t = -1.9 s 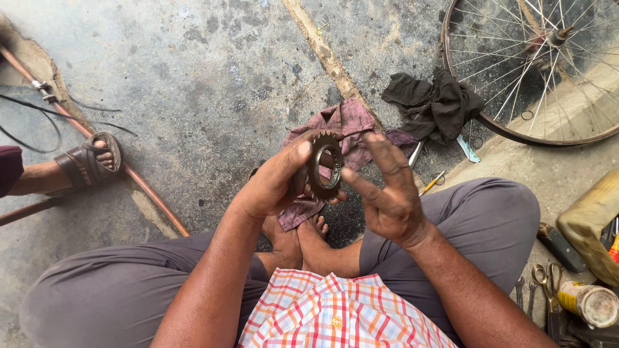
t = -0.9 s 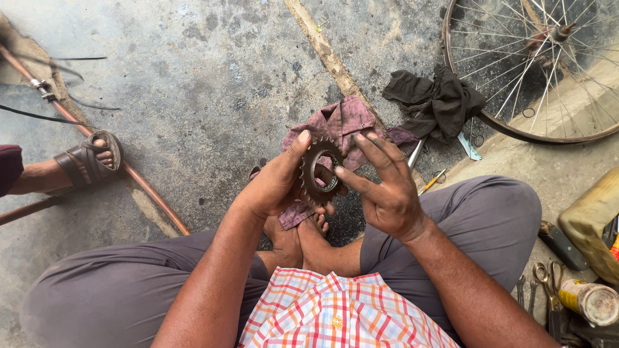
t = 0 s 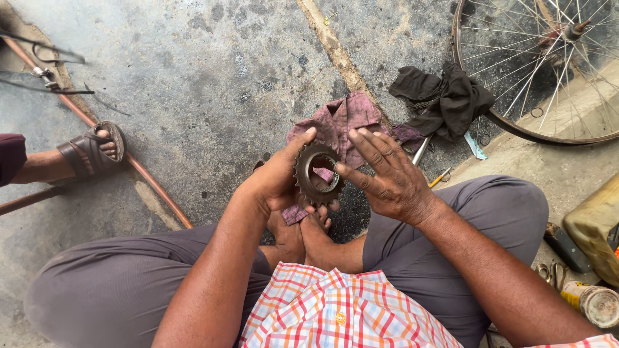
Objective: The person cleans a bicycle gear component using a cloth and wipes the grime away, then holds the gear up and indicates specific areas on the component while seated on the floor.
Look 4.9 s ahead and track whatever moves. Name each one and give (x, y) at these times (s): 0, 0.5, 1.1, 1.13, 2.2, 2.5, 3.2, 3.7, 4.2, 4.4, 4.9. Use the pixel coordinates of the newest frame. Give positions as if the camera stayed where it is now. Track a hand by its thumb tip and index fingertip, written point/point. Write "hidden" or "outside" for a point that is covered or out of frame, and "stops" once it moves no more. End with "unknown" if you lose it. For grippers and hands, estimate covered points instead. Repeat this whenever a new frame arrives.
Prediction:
dark metal bicycle sprocket: (319, 173) (321, 174) (276, 131) (278, 132) (290, 157) (295, 160) (299, 160) stops
left hand: (309, 127)/(334, 167) (314, 131)/(336, 175) (246, 105)/(281, 109) (250, 105)/(285, 113) (275, 127)/(300, 139) (279, 129)/(304, 143) (284, 129)/(301, 147) stops
right hand: (369, 175)/(337, 163) (364, 172)/(339, 167) (323, 160)/(318, 147) (321, 159)/(316, 146) (319, 146)/(318, 141) (309, 151)/(308, 146) (307, 154)/(303, 149) (307, 151)/(304, 147) stops

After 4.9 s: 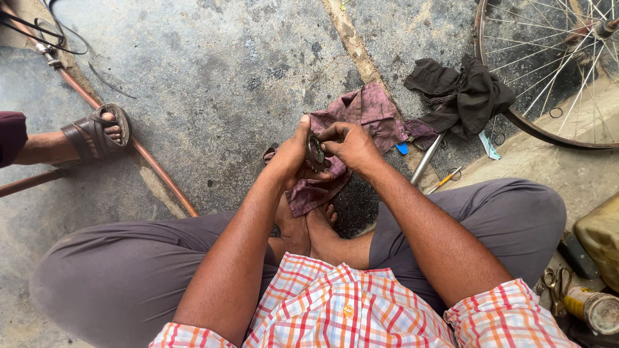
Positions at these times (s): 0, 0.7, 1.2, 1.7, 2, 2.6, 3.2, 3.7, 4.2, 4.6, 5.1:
left hand: (302, 117)/(319, 138) (306, 116)/(326, 143) (300, 110)/(326, 146) (298, 109)/(320, 141) (298, 109)/(317, 141) (297, 109)/(319, 143) (297, 109)/(323, 148) (301, 109)/(324, 144) (301, 108)/(331, 148) (301, 106)/(335, 141) (309, 104)/(342, 143)
right hand: (324, 147)/(322, 138) (325, 144)/(324, 137) (323, 144)/(320, 137) (323, 145)/(319, 140) (323, 146)/(317, 140) (322, 147)/(318, 139) (322, 146)/(316, 140) (323, 147)/(320, 138) (324, 147)/(323, 139) (330, 149)/(328, 134) (339, 151)/(336, 129)

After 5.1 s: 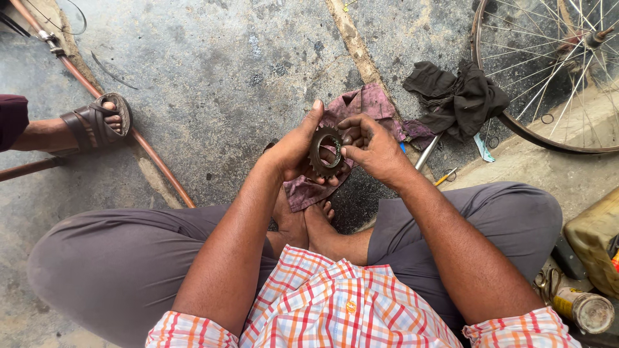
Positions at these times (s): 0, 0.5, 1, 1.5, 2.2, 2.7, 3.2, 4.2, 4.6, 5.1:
left hand: (315, 101)/(346, 141) (315, 99)/(347, 143) (317, 102)/(344, 142) (323, 103)/(347, 148) (318, 101)/(347, 138) (318, 103)/(346, 144) (319, 106)/(346, 142) (323, 106)/(349, 147) (326, 106)/(350, 155) (325, 104)/(346, 151)
right hand: (342, 150)/(340, 127) (369, 167)/(343, 158) (370, 164)/(343, 155) (371, 160)/(342, 151) (367, 173)/(341, 157) (365, 176)/(339, 163) (371, 164)/(337, 159) (373, 157)/(342, 153) (371, 164)/(345, 153) (370, 166)/(344, 153)

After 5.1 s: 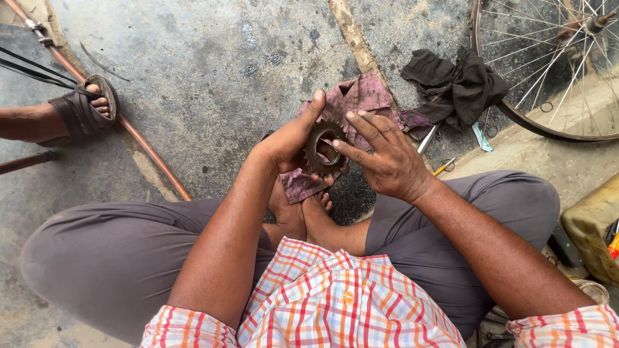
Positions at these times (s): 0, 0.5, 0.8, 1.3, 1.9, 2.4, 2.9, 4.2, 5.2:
dark metal bicycle sprocket: (326, 148) (324, 134) (326, 133) (326, 125) (331, 153) (339, 134) (297, 140) (295, 154) (294, 147)
stained pink checked cloth: (342, 112) (342, 112) (342, 112) (342, 112) (342, 112) (342, 112) (344, 134) (328, 135) (336, 125)
left hand: (319, 95)/(341, 143) (305, 91)/(338, 121) (303, 88)/(334, 118) (297, 89)/(334, 111) (318, 102)/(341, 131) (332, 124)/(339, 112) (291, 120)/(299, 133) (296, 134)/(298, 132) (286, 127)/(299, 139)
right hand: (365, 157)/(339, 144) (358, 166)/(334, 147) (357, 164)/(335, 144) (349, 157)/(335, 131) (323, 186)/(333, 115) (332, 142)/(368, 95) (341, 158)/(351, 150) (333, 130)/(343, 124) (328, 147)/(325, 145)

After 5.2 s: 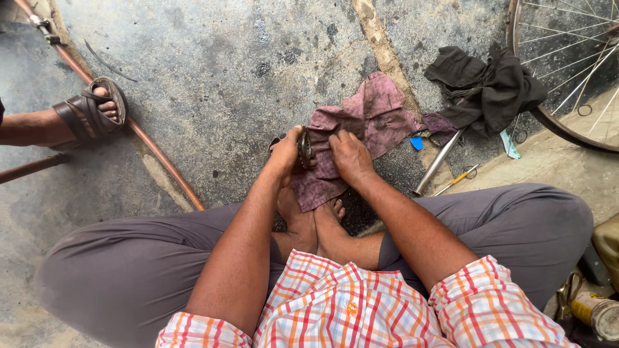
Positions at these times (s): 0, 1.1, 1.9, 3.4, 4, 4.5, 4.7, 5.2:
dark metal bicycle sprocket: (305, 148) (317, 143) (317, 143) (319, 142) (318, 142) stops
left hand: (297, 128)/(310, 140) (311, 132)/(314, 120) (308, 129)/(322, 136) (309, 117)/(327, 140) (307, 118)/(324, 134) (304, 116)/(320, 135) (304, 116)/(323, 138) (305, 118)/(320, 140)
right hand: (339, 148)/(337, 146) (326, 142)/(324, 139) stops

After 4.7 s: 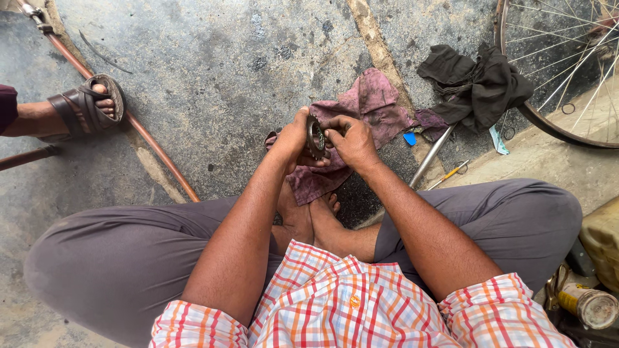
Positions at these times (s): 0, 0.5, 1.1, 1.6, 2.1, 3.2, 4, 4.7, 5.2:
left hand: (303, 108)/(321, 131) (304, 109)/(318, 133) (305, 109)/(323, 136) (306, 111)/(321, 135) (309, 112)/(325, 139) (308, 110)/(322, 133) (309, 115)/(332, 141) (312, 120)/(329, 146) (311, 117)/(331, 140)

